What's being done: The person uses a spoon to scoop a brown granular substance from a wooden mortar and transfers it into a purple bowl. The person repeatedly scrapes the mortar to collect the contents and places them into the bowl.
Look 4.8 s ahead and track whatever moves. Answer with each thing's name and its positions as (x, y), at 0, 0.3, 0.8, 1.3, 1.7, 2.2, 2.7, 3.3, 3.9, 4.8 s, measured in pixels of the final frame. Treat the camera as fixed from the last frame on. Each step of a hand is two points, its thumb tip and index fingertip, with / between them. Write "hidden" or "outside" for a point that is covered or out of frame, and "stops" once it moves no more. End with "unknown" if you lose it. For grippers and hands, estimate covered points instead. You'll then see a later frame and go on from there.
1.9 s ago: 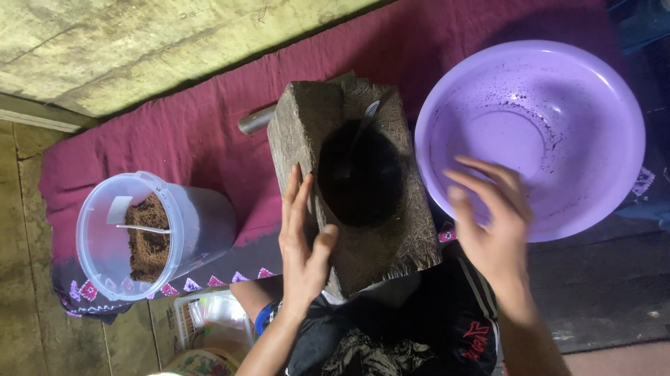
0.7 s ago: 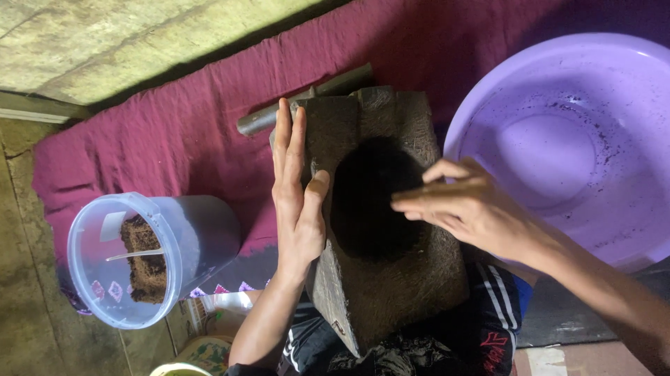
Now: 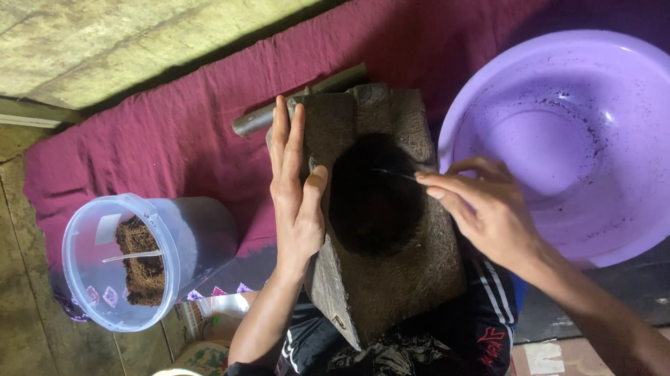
metal spoon: (403, 175) (420, 208) (402, 195) (415, 205) (406, 208) (397, 217) (398, 204) (397, 228) (390, 222) (396, 205)
right hand: (437, 194)/(428, 175) (431, 210)/(421, 195) (430, 216)/(414, 194) (450, 232)/(447, 210) (436, 232)/(425, 209) (412, 237)/(401, 217) (424, 230)/(421, 211) (416, 250)/(407, 233) (411, 240)/(396, 221) (418, 230)/(416, 214)

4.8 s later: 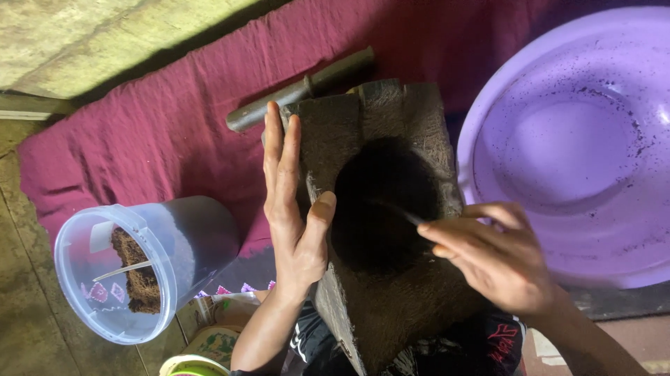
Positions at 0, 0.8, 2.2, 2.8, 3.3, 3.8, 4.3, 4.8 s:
metal spoon: (408, 217) (407, 227) (418, 241) (445, 212) (418, 197) (429, 202) (431, 226) (432, 214)
left hand: (328, 191)/(292, 120) (328, 191)/(292, 121) (330, 194)/(293, 123) (307, 191)/(293, 123) (318, 180)/(270, 118) (324, 186)/(277, 119) (324, 188)/(279, 121) (337, 227)/(332, 155)
right hand: (434, 249)/(432, 233) (428, 261)/(420, 238) (441, 265)/(439, 248) (497, 236)/(486, 225) (452, 229)/(437, 207) (458, 229)/(449, 211) (445, 223)/(432, 214) (467, 219)/(448, 210)

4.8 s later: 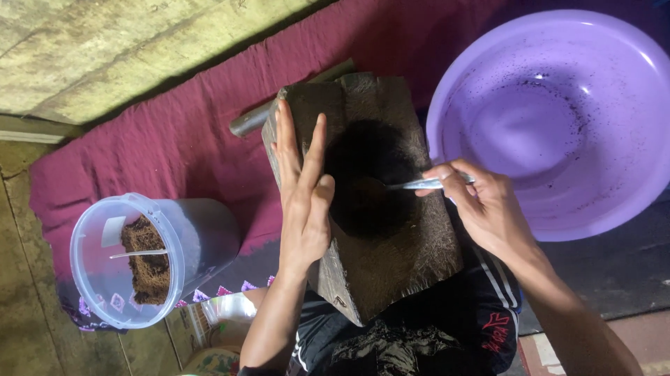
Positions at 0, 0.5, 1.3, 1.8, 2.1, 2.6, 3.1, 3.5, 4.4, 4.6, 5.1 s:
metal spoon: (411, 185) (417, 192) (510, 187) (579, 186) (498, 183) (403, 185) (390, 161) (379, 171) (410, 210) (424, 198) (414, 204)
left hand: (329, 175)/(322, 116) (332, 192)/(340, 134) (351, 200)/(355, 136) (366, 191)/(354, 131) (355, 189)/(343, 127) (339, 188)/(343, 130) (323, 185)/(330, 129) (301, 198)/(322, 125) (312, 201)/(328, 128) stops
right hand: (440, 184)/(425, 181) (455, 188)/(436, 184) (578, 188)/(556, 187) (587, 204)/(588, 191) (543, 215)/(529, 202) (428, 203)/(424, 187) (419, 191)/(410, 165) (396, 205)/(384, 183) (438, 236)/(427, 217) (457, 227)/(449, 205) (441, 234)/(431, 210)

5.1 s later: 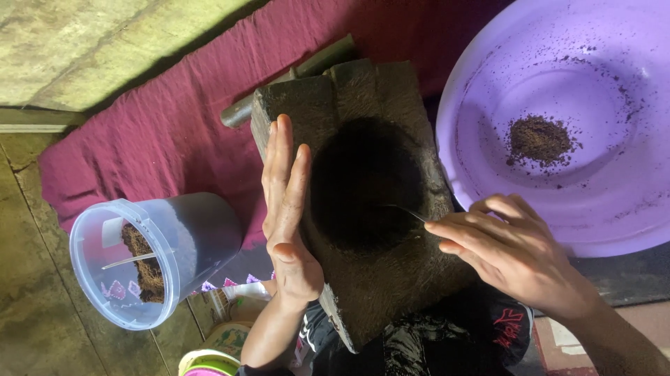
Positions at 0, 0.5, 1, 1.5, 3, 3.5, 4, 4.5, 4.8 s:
metal spoon: (415, 215) (393, 212) (407, 216) (423, 191) (580, 176) (548, 191) (406, 216) (439, 220) (424, 224)
left hand: (280, 254)/(303, 150) (281, 252)/(305, 152) (284, 253)/(306, 152) (287, 253)/(308, 149) (351, 205)/(275, 131) (343, 201)/(266, 131) (316, 213)/(271, 134) (304, 223)/(275, 133) (293, 229)/(272, 134)
right hand: (445, 249)/(434, 224) (415, 236)/(402, 215) (435, 241)/(428, 226) (442, 194)/(428, 187) (595, 223)/(600, 196) (606, 234)/(587, 207) (427, 243)/(426, 230) (459, 238)/(466, 227) (441, 239)/(445, 238)

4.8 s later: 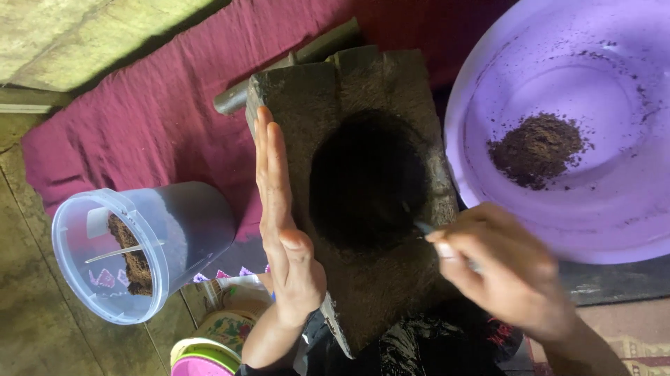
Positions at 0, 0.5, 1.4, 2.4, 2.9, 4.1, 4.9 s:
metal spoon: (426, 228) (434, 212) (405, 177) (385, 155) hidden (424, 203) (437, 213)
left hand: (290, 241)/(268, 131) (284, 237)/(268, 128) (282, 246)/(273, 130) (276, 232)/(258, 129) (264, 240)/(247, 129) (280, 245)/(266, 138) (297, 224)/(273, 135)
right hand: (443, 245)/(447, 243) (427, 217)/(420, 214) (394, 179)/(390, 171) (419, 185)/(408, 157) (400, 227)/(376, 211) (452, 203)/(433, 195) (484, 208)/(461, 203)

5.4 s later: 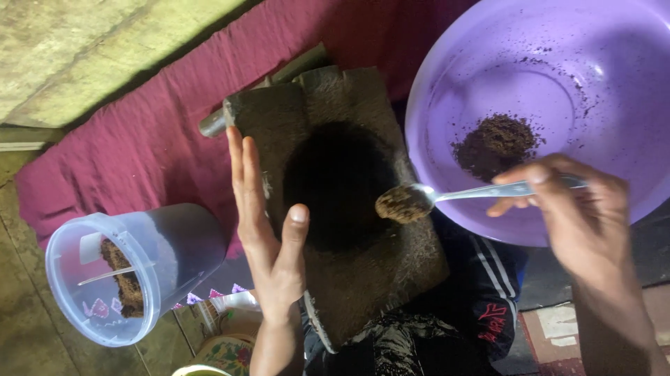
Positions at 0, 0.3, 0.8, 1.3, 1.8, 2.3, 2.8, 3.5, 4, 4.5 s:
metal spoon: (476, 192) (576, 171) (533, 175) (377, 192) (375, 188) (391, 181) (401, 163) (365, 164) (361, 180) (382, 186)
left hand: (299, 208)/(247, 142) (293, 211)/(243, 143) (294, 213)/(246, 146) (304, 215)/(261, 145) (279, 225)/(258, 146) (271, 233)/(255, 146) stops
right hand: (538, 178)/(514, 184) (658, 179)/(613, 175) (580, 226)/(573, 196) (411, 211)/(393, 192) (414, 199)/(390, 188) (429, 192)/(405, 175) (439, 173)/(428, 165) (395, 180)/(384, 163) (391, 192)/(372, 177) (410, 192)/(400, 183)

